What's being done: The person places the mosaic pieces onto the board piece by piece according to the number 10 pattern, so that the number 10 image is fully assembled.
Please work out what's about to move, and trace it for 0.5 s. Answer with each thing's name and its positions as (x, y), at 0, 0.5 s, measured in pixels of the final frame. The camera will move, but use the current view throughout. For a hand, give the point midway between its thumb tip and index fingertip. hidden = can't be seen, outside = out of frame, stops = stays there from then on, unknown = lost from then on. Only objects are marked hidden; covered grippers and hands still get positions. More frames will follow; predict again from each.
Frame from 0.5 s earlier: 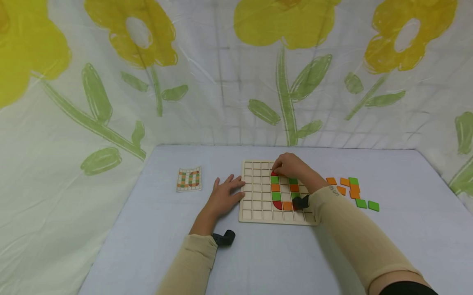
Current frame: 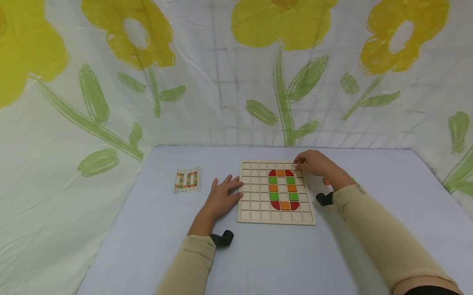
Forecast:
right hand: (292, 166) (321, 180)

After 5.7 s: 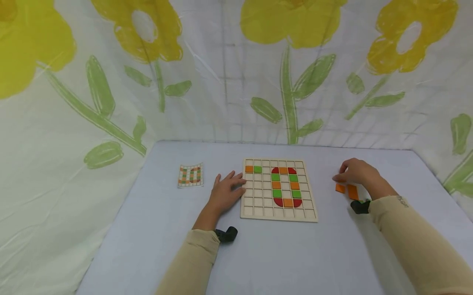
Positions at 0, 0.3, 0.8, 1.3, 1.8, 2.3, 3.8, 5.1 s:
orange square tile: (339, 179) (338, 179) (297, 166) (259, 174) stops
green square tile: (360, 204) (360, 204) (360, 204) (360, 204) (360, 204) (360, 204) (347, 197) (259, 184)

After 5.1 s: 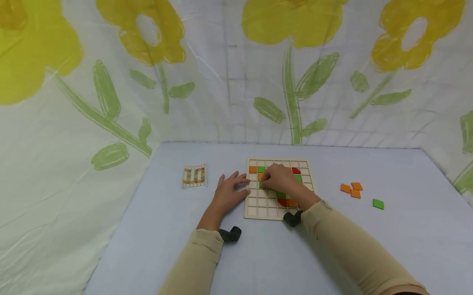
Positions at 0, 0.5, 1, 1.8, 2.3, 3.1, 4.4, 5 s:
orange square tile: (345, 188) (345, 188) (344, 189) (283, 183) (261, 193) stops
green square tile: (378, 204) (378, 204) (378, 204) (378, 204) (378, 204) hidden (299, 191) (261, 202)
right hand: (258, 186) (275, 175) (338, 187) (281, 183) (259, 192) (328, 184) (296, 191) (259, 203)

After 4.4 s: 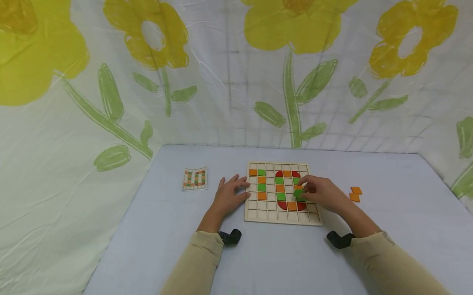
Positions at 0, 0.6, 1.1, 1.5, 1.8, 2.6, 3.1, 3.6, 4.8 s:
green square tile: (299, 193) (262, 204) stops
orange square tile: (356, 190) (356, 190) (356, 190) (354, 190) (352, 190) (321, 184) (276, 201) (271, 204) (272, 206)
orange square tile: (355, 197) (355, 197) (355, 197) (355, 197) (355, 197) (355, 197) (355, 197) (355, 197) (330, 204)
right hand: (296, 194) (260, 206) (296, 188) (345, 194) (344, 195) (316, 185) (273, 199) (266, 201) (325, 205)

